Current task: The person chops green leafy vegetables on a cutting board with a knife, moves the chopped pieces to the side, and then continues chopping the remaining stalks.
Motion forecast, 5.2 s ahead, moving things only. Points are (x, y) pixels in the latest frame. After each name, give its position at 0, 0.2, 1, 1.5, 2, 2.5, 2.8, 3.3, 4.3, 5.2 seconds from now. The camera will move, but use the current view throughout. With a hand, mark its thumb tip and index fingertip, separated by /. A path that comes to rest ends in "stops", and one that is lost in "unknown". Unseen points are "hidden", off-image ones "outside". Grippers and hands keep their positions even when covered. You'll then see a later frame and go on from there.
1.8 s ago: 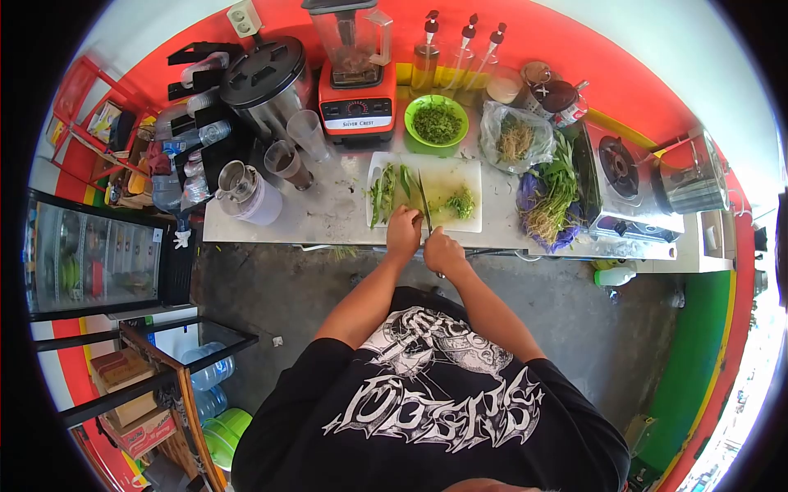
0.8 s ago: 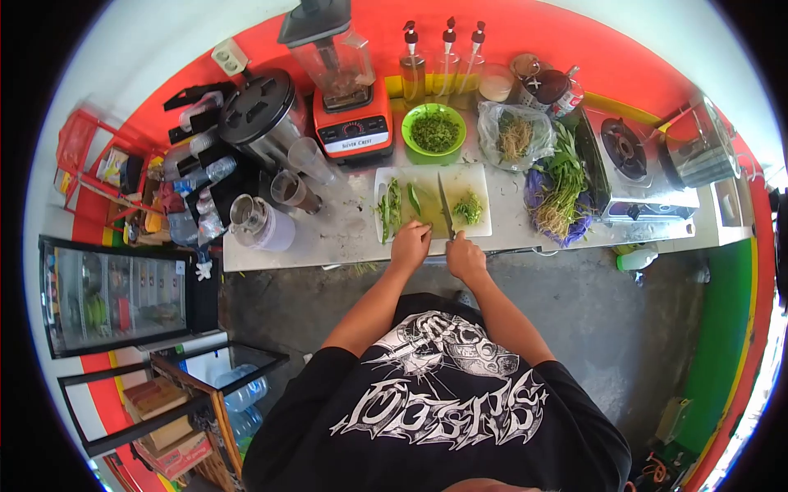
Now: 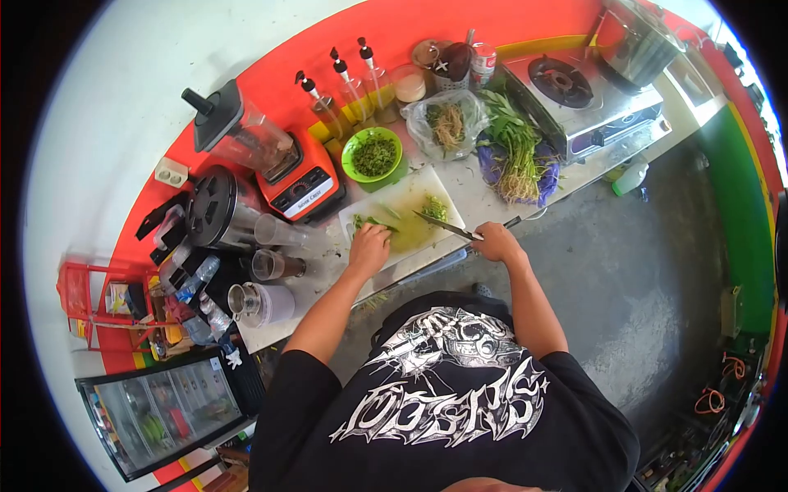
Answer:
kitchen knife: (448, 226) (452, 225) (448, 221) (468, 213) (444, 221) (429, 222) (421, 231) (416, 226) stops
small green leafy stalk: hidden hidden hidden (429, 235) (399, 233) (383, 248) (390, 242) (387, 244) (408, 242) (409, 241)
left hand: (387, 240)/(389, 230) (386, 222)/(389, 213) (416, 237)/(420, 229) (435, 235)/(432, 232) (404, 228)/(398, 219) (381, 250)/(380, 240) (387, 244)/(389, 225) (391, 247)/(392, 236) (410, 248)/(412, 238) (411, 250)/(409, 239)
right hand: (473, 241)/(476, 232) (477, 242)/(479, 233) (474, 240)/(478, 234) (487, 235)/(494, 232) (468, 241)/(474, 237) (447, 243)/(456, 245) (443, 250)/(449, 251) (437, 246)/(442, 245) (437, 248)/(448, 243) (429, 247)/(440, 239)

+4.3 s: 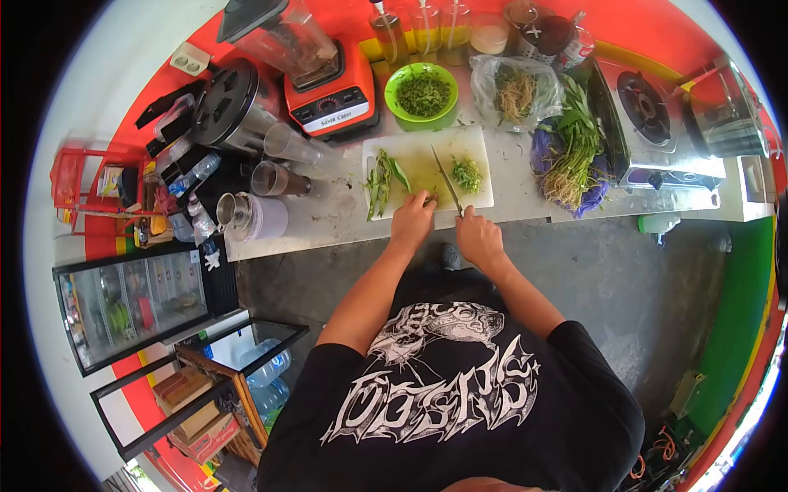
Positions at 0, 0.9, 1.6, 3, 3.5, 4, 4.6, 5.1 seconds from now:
kitchen knife: (449, 184) (443, 184) (436, 174) (431, 183) (428, 181) (424, 181) (443, 178) (436, 186)
right hand: (457, 218)/(470, 217) (450, 214)/(464, 209) (444, 211)/(458, 206) (436, 220)/(450, 215) (439, 223)/(448, 215) (433, 220)/(443, 212) (451, 210)/(464, 205) (453, 222)/(459, 212)

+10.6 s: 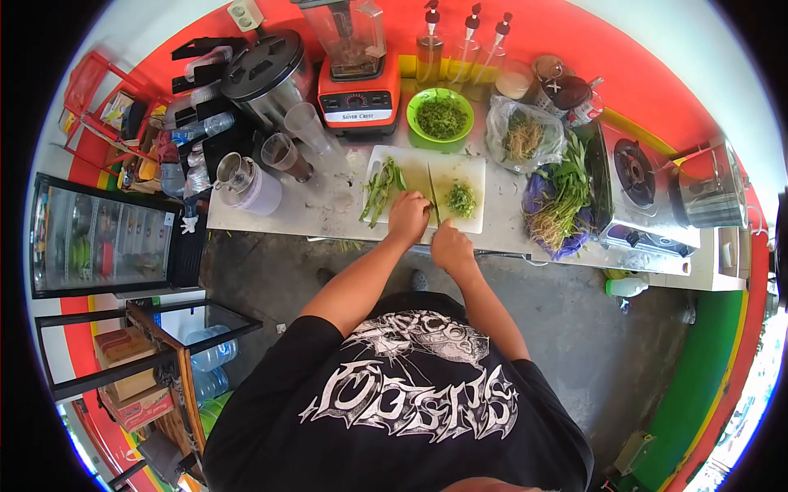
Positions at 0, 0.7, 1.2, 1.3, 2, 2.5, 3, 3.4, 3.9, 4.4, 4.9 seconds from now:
kitchen knife: (433, 198) (430, 190) (430, 191) (430, 188) (451, 193) (461, 191) (467, 211) (466, 208) (457, 227) (457, 220) (450, 203)
long green leaf: (400, 180) (400, 180) (400, 180) (400, 180) (400, 180) (402, 193) (419, 196) (421, 202) (400, 204) (409, 210) (417, 208)
left hand: (427, 206)/(428, 203) (427, 208)/(427, 204) (424, 209)/(424, 203) (425, 209)/(425, 203) (370, 212)/(367, 203) (406, 201)/(404, 183) (406, 227)/(409, 211) (426, 223)/(424, 196) (402, 207)/(401, 201) (410, 210)/(414, 205) (412, 212)/(427, 207)
right hand: (440, 234)/(448, 229) (436, 227)/(444, 221) (433, 231)/(441, 224) (435, 224)/(443, 219) (446, 224)/(457, 226) (463, 219)/(472, 221) (476, 235)/(483, 236) (478, 235)/(484, 232) (480, 250)/(484, 240) (476, 244)/(480, 237) (462, 227)/(468, 229)

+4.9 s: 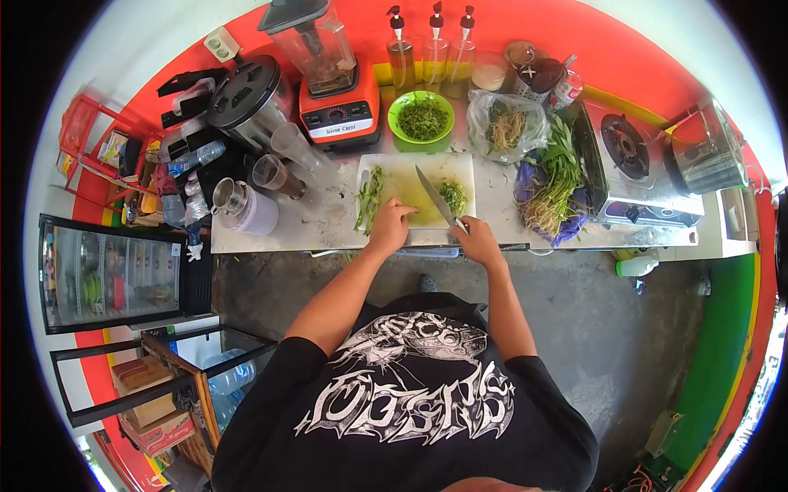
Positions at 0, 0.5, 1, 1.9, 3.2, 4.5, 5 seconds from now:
kitchen knife: (440, 202) (436, 202) (437, 210) (427, 202) (420, 200) (413, 194) (411, 194)
left hand: (404, 216)/(418, 208) (408, 229)/(420, 212) (404, 232)/(420, 210) stops
right hand: (454, 224)/(460, 225) (450, 230)/(458, 231) (457, 241)/(461, 237) (441, 236)/(452, 231) (432, 237)/(443, 229) (430, 232)/(436, 220) (426, 228)/(433, 219)

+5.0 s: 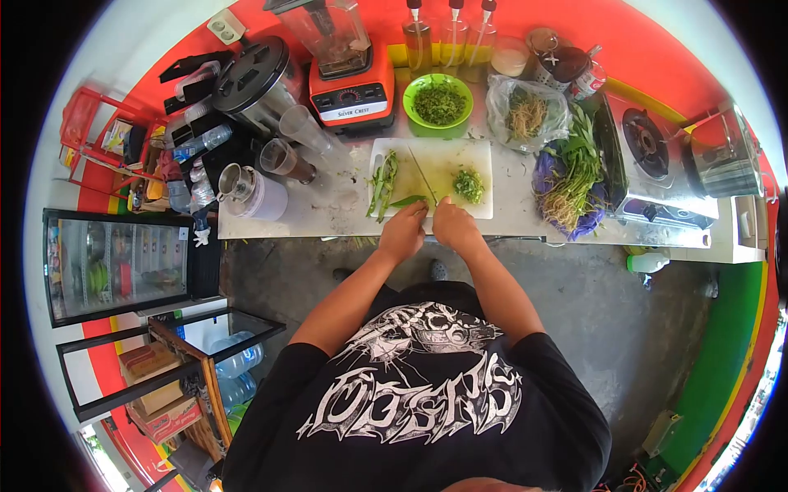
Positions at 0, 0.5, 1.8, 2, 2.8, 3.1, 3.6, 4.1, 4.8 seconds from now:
kitchen knife: (426, 181) (425, 184) (442, 179) (440, 183) (438, 192) (435, 183) (437, 197) (433, 192) (431, 188)
long green leaf: (410, 200) (410, 201) (428, 194) (429, 192) (434, 194) (434, 193) (431, 196) stops
left hand: (417, 224)/(427, 205) (416, 222)/(426, 206) (429, 205)/(431, 188) (432, 196)/(431, 184) (433, 196)/(433, 189) (432, 195)/(430, 189) stops
right hand: (442, 217)/(449, 207) (437, 222)/(446, 212) (447, 208)/(460, 209) (444, 212)/(457, 213) (442, 225)/(454, 225) (442, 216)/(453, 213) (446, 240)/(452, 236) (436, 228)/(450, 225) (436, 217)/(447, 215)

